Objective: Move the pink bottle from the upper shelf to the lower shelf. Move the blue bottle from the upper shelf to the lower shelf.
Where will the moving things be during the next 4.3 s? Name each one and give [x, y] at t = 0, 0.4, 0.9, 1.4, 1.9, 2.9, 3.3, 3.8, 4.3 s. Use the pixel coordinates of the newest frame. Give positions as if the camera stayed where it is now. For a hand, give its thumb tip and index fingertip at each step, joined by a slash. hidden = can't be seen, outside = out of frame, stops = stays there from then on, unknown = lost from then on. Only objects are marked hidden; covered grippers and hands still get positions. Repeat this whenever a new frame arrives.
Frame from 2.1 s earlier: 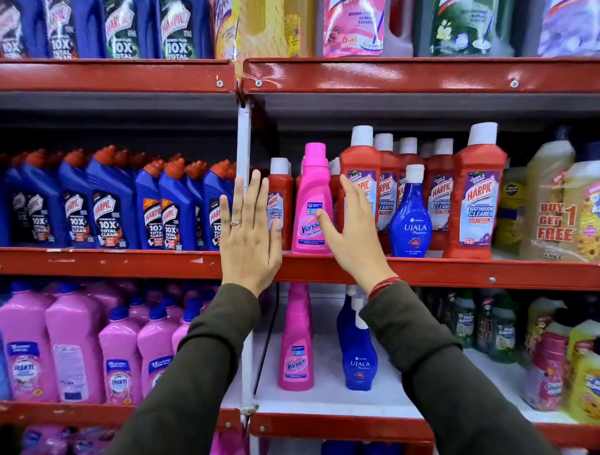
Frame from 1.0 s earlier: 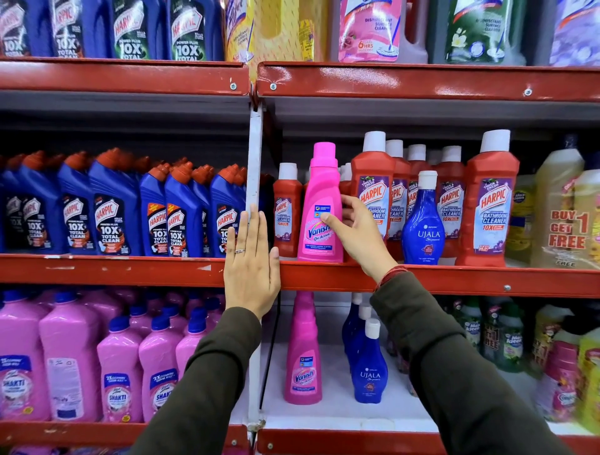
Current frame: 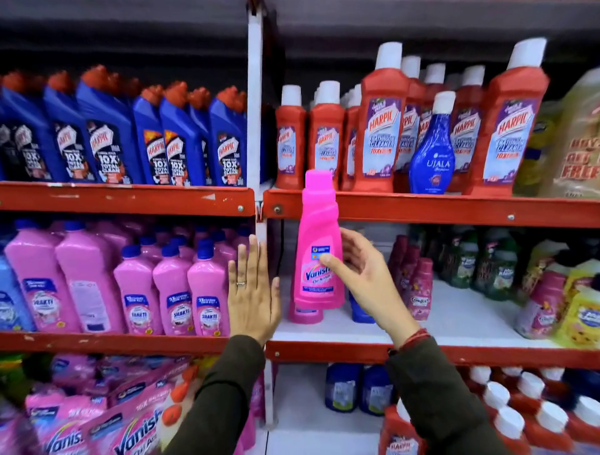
pink Vanish bottle: [319, 244] [312, 282] [307, 295] [305, 295] [310, 291] stops
blue Ujala bottle: [434, 150] [434, 150] [434, 150] [434, 150] [434, 150] [433, 153] [432, 152] [449, 133] [411, 242]
left hand: [271, 275]/[253, 241] [275, 316]/[259, 286] [272, 317]/[256, 290] [272, 318]/[256, 291] [283, 314]/[263, 284] [368, 184]/[356, 148] [367, 183]/[356, 146] [368, 185]/[358, 148] [344, 269]/[336, 233]
right hand: [324, 258]/[330, 233] [317, 297]/[325, 275] [311, 309]/[319, 290] [309, 309]/[316, 289] [336, 296]/[343, 281] [443, 164]/[446, 146] [440, 164]/[444, 147] [461, 139]/[462, 122] [420, 254]/[420, 231]

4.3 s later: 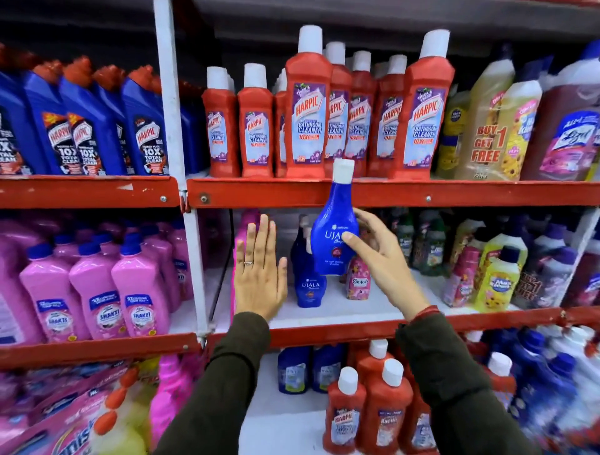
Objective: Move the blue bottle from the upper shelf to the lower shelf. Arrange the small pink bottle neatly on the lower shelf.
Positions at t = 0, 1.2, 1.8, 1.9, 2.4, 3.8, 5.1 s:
blue Ujala bottle: [336, 225] [318, 292] [316, 286] stops
small pink Comfort bottle: [462, 277] [462, 277] [462, 277] [462, 277] [468, 267] [369, 287] [369, 288]
left hand: [278, 256]/[265, 220] [281, 314]/[267, 283] [308, 314]/[297, 283] [319, 310]/[308, 278] [327, 305]/[314, 276] [326, 304]/[313, 275] [354, 288]/[364, 287]
right hand: [345, 236]/[346, 214] [327, 299]/[328, 280] [358, 291]/[361, 272] [373, 290]/[376, 272] [438, 274]/[465, 259] [363, 278]/[380, 267] [392, 291]/[378, 291]

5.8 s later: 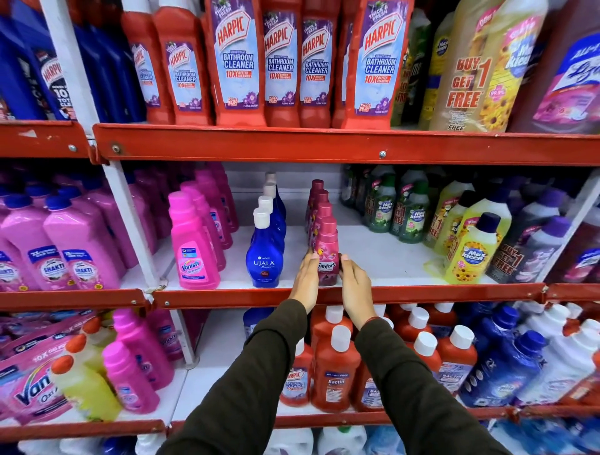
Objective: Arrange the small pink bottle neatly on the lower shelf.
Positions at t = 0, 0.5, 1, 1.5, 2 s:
left hand: [319, 252]/[318, 250] [239, 257]/[228, 244] [247, 250]/[260, 252] [225, 257]/[226, 240] [169, 250]/[190, 254]
right hand: [343, 257]/[328, 259] [294, 255]/[283, 244] [282, 253]/[260, 256] [282, 254]/[277, 246] [209, 257]/[202, 258]

